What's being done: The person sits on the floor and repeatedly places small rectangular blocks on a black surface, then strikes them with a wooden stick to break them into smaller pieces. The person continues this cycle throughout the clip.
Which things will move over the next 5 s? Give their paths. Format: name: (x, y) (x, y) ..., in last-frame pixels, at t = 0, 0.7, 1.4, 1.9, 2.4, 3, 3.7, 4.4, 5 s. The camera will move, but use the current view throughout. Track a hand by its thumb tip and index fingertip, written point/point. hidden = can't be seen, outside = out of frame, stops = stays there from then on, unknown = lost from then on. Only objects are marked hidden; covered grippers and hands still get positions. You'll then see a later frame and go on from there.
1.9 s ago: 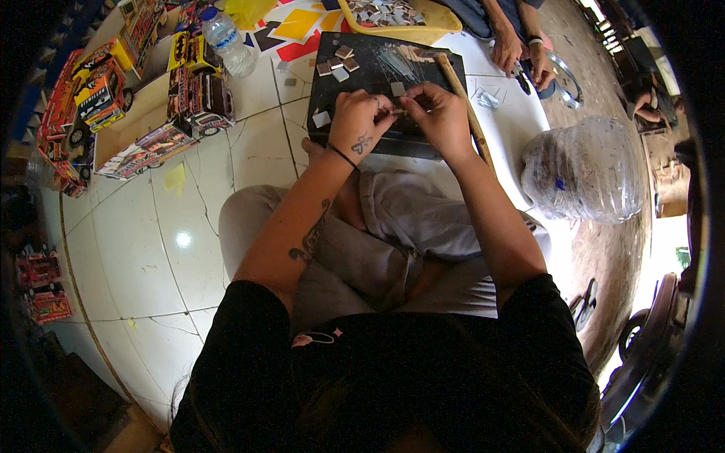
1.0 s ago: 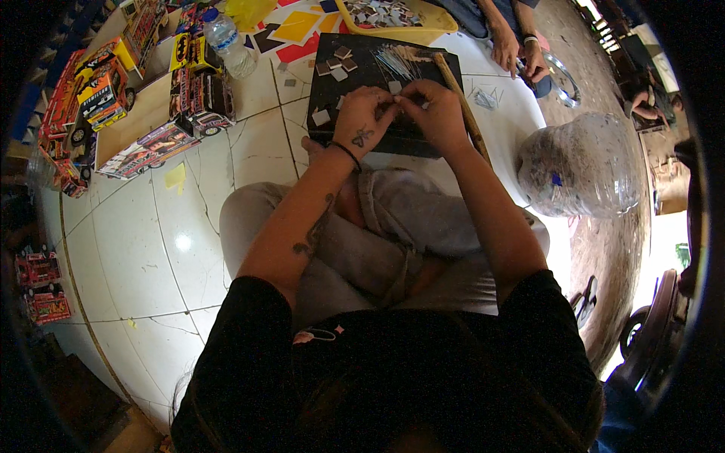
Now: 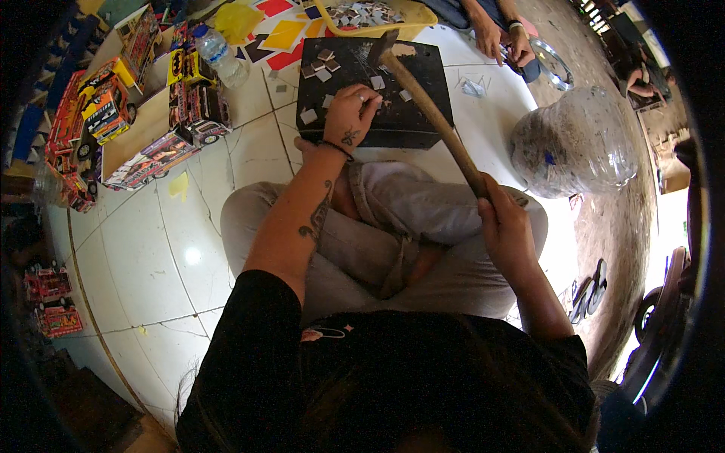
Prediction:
wooden-handled hammer: (438, 122) (441, 112) (466, 92) (450, 68) (433, 66) (433, 66) (433, 66) (448, 95) (436, 128)
small square mirror block: (377, 100) (378, 102) (375, 102) (347, 11) hidden hidden hidden hidden hidden
small square mirror block: hidden hidden hidden hidden (326, 54) (374, 108) stops
thin metal nail: hidden hidden hidden hidden hidden (402, 88) (380, 106) stops
left hand: (378, 99)/(375, 98) (379, 100)/(373, 101) (378, 98)/(375, 98) (350, 13)/(346, 14) (337, 58)/(330, 54) (373, 110)/(371, 104) (375, 116)/(370, 110) (379, 108)/(375, 107) (378, 107)/(373, 108)
right hand: (480, 201)/(480, 173) (483, 197)/(482, 168) (488, 164)/(490, 141) (436, 110)/(438, 83) (388, 56)/(388, 58) (404, 84)/(403, 83) (382, 105)/(383, 101) (449, 124)/(463, 93) (483, 212)/(482, 179)

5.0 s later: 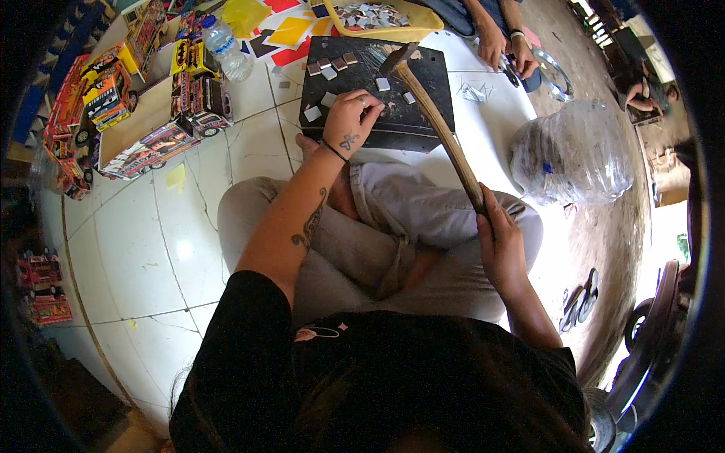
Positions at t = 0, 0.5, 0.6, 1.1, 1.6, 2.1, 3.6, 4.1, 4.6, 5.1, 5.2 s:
wooden-handled hammer: (442, 131) (441, 148) (445, 140) (453, 125) (464, 100) hidden (454, 106) (455, 101) (462, 115) (430, 80) (430, 80)
small square mirror block: (382, 108) (380, 107) (381, 108) (380, 108) (370, 90) hidden hidden hidden hidden hidden hidden
small square mirror block: (350, 58) (350, 58) (350, 58) (350, 58) (350, 58) (347, 61) (381, 112) (386, 105) (382, 101) (407, 142) (408, 156)
thin metal nail: (386, 109) (385, 108) (386, 109) (384, 109) (370, 77) hidden hidden hidden hidden hidden hidden
thin metal nail: hidden hidden hidden hidden hidden hidden (386, 107) (392, 105) (387, 102) (407, 133) (407, 141)
left hand: (382, 108)/(376, 109) (380, 108)/(376, 109) (381, 108)/(376, 109) (383, 107)/(375, 106) (377, 91)/(373, 84) (349, 66)/(342, 54) (381, 118)/(375, 114) (385, 106)/(380, 106) (383, 101)/(376, 103) (406, 153)/(397, 149) (397, 159)/(389, 155)
right hand: (481, 216)/(482, 184) (482, 225)/(484, 189) (482, 224)/(485, 188) (484, 215)/(486, 179) (475, 145)/(478, 117) (393, 67)/(395, 57) (388, 105)/(391, 101) (461, 137)/(472, 114) (483, 168)/(485, 146) (415, 142)/(416, 134) (414, 137)/(411, 133)

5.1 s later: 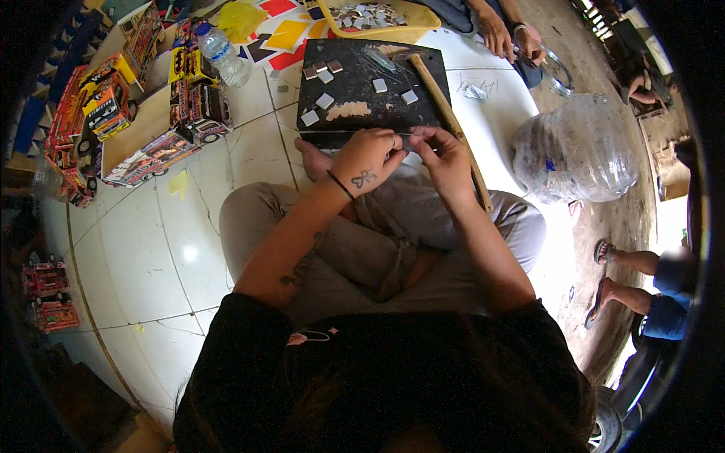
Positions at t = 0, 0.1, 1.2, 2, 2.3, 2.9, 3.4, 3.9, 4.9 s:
wooden-handled hammer: (454, 123) (454, 123) (454, 123) (454, 123) (454, 123) (454, 123) (454, 123) (445, 110) (437, 142)
small square mirror block: (406, 144) (407, 158) hidden (377, 113) stops
thin metal nail: (406, 135) (406, 143) (437, 132) (401, 100) (389, 101) (383, 104) (380, 100) (385, 107) (386, 110)
left hand: (405, 154)/(396, 150) (396, 160)/(388, 156) (369, 162)/(363, 157) (383, 118)/(378, 109) (383, 119)/(375, 113) (383, 118)/(373, 112) (383, 117)/(376, 111) (380, 109)/(377, 108) (378, 109)/(376, 109)
right hand: (413, 143)/(415, 135) (412, 138)/(410, 134) (441, 130)/(436, 129) (405, 99)/(406, 97) (394, 98)/(395, 94) (387, 98)/(389, 95) (381, 100)/(383, 93) (456, 145)/(464, 116) (482, 206)/(481, 167)

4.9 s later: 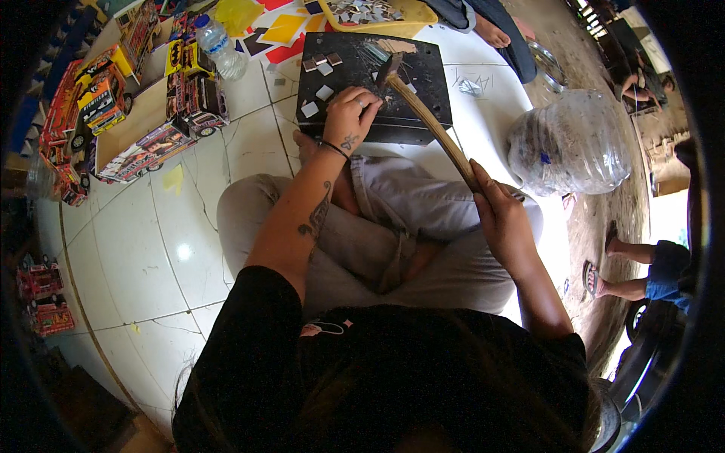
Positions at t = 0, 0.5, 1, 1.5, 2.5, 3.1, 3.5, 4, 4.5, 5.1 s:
wooden-handled hammer: (438, 133) (438, 128) (442, 118) (456, 92) (455, 95) (455, 95) (455, 95) (455, 95) (457, 95) (449, 95)
small square mirror block: (381, 102) (380, 102) (377, 103) (366, 36) hidden hidden hidden hidden hidden hidden
small square mirror block: (334, 59) (334, 59) (334, 59) (349, 72) (381, 102) (380, 103) (380, 102) (386, 100) (383, 107) (394, 114)
thin metal nail: hidden hidden hidden hidden (404, 84) (387, 98) (384, 97) (392, 99) (396, 103) (400, 108)
left hand: (377, 102)/(375, 101) (378, 103)/(374, 102) (378, 102)/(374, 100) (362, 27)/(358, 32) (383, 107)/(377, 101) (381, 109)/(376, 103) (379, 108)/(377, 103) (382, 103)/(381, 101) (380, 92)/(374, 91) (395, 117)/(391, 110)
right hand: (482, 195)/(481, 157) (481, 194)/(479, 153) (479, 182)/(480, 147) (451, 120)/(457, 90) (404, 84)/(402, 82) (390, 97)/(393, 95) (387, 97)/(388, 91) (454, 122)/(466, 92) (468, 134)/(472, 109) (404, 105)/(403, 102)

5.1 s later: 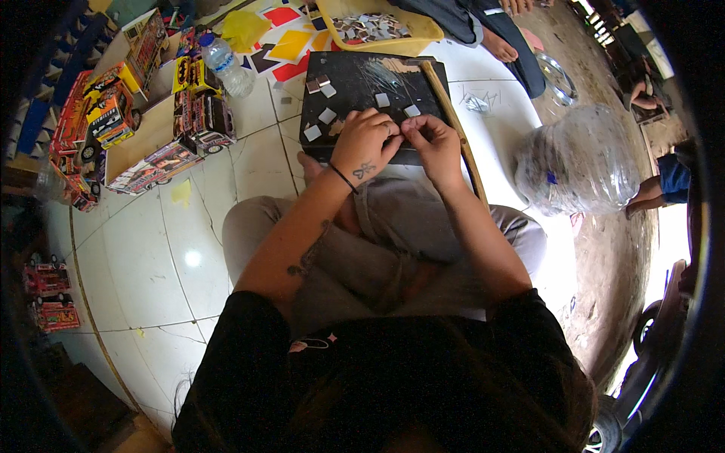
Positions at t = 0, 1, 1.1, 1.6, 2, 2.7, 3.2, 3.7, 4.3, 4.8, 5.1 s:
wooden-handled hammer: (457, 125) (457, 125) (457, 125) (457, 125) (457, 125) (457, 125) (457, 125) (449, 108) (437, 159) (432, 161) (450, 148)
small square mirror block: (398, 136) (383, 129) (383, 129) (383, 124) (384, 124) (383, 124) (382, 119) (387, 120) stops
thin metal nail: (403, 130) (389, 123) (389, 123) (387, 118) (389, 120) (388, 118) (384, 113) (393, 120) stops
left hand: (398, 140)/(394, 132) (383, 134)/(378, 128) (383, 134)/(377, 128) (384, 129)/(377, 123) (384, 129)/(378, 124) (382, 130)/(377, 123) (385, 125)/(379, 118) stops
right hand: (407, 128)/(406, 124) (394, 118)/(396, 115) (393, 120)/(394, 115) (392, 116)/(394, 111) (393, 116)/(396, 114) (391, 115)/(394, 112) (391, 117)/(392, 111) (458, 152)/(467, 127) (481, 234)/(481, 197) (477, 234)/(479, 195) (480, 229)/(483, 191)

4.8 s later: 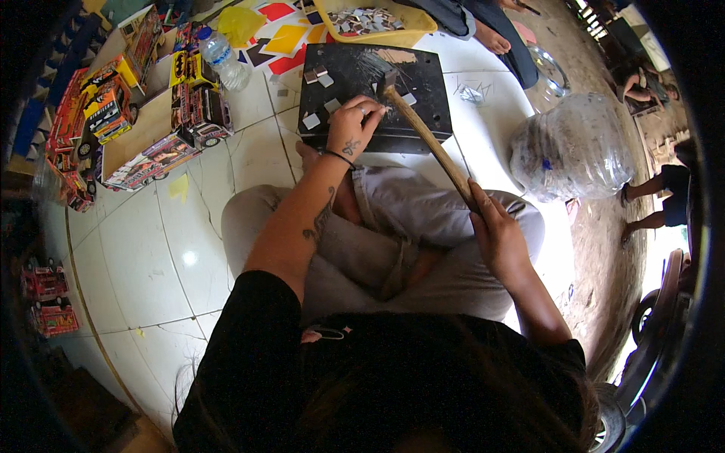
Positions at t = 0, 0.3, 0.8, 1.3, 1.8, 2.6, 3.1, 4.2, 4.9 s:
wooden-handled hammer: (432, 142) (449, 128) (461, 121) (448, 84) (439, 82) (439, 82) (439, 82) (438, 87) (442, 143)
small square mirror block: (383, 110) (384, 109) (384, 110) (369, 40) hidden hidden hidden hidden hidden
small square mirror block: (321, 70) (321, 70) (321, 70) (320, 69) (320, 68) (379, 113) (379, 112) (383, 108) (387, 115)
left hand: (382, 110)/(380, 110) (382, 111)/(380, 110) (383, 112)/(382, 110) (371, 36)/(366, 34) (323, 75)/(316, 68) (384, 120)/(377, 113) stops
right hand: (476, 216)/(477, 178) (478, 211)/(481, 174) (479, 183)/(482, 149) (441, 128)/(453, 96) (386, 64)/(387, 64) (396, 107)/(396, 105) (390, 108)/(391, 105) (425, 124)/(435, 95) (476, 219)/(478, 182)

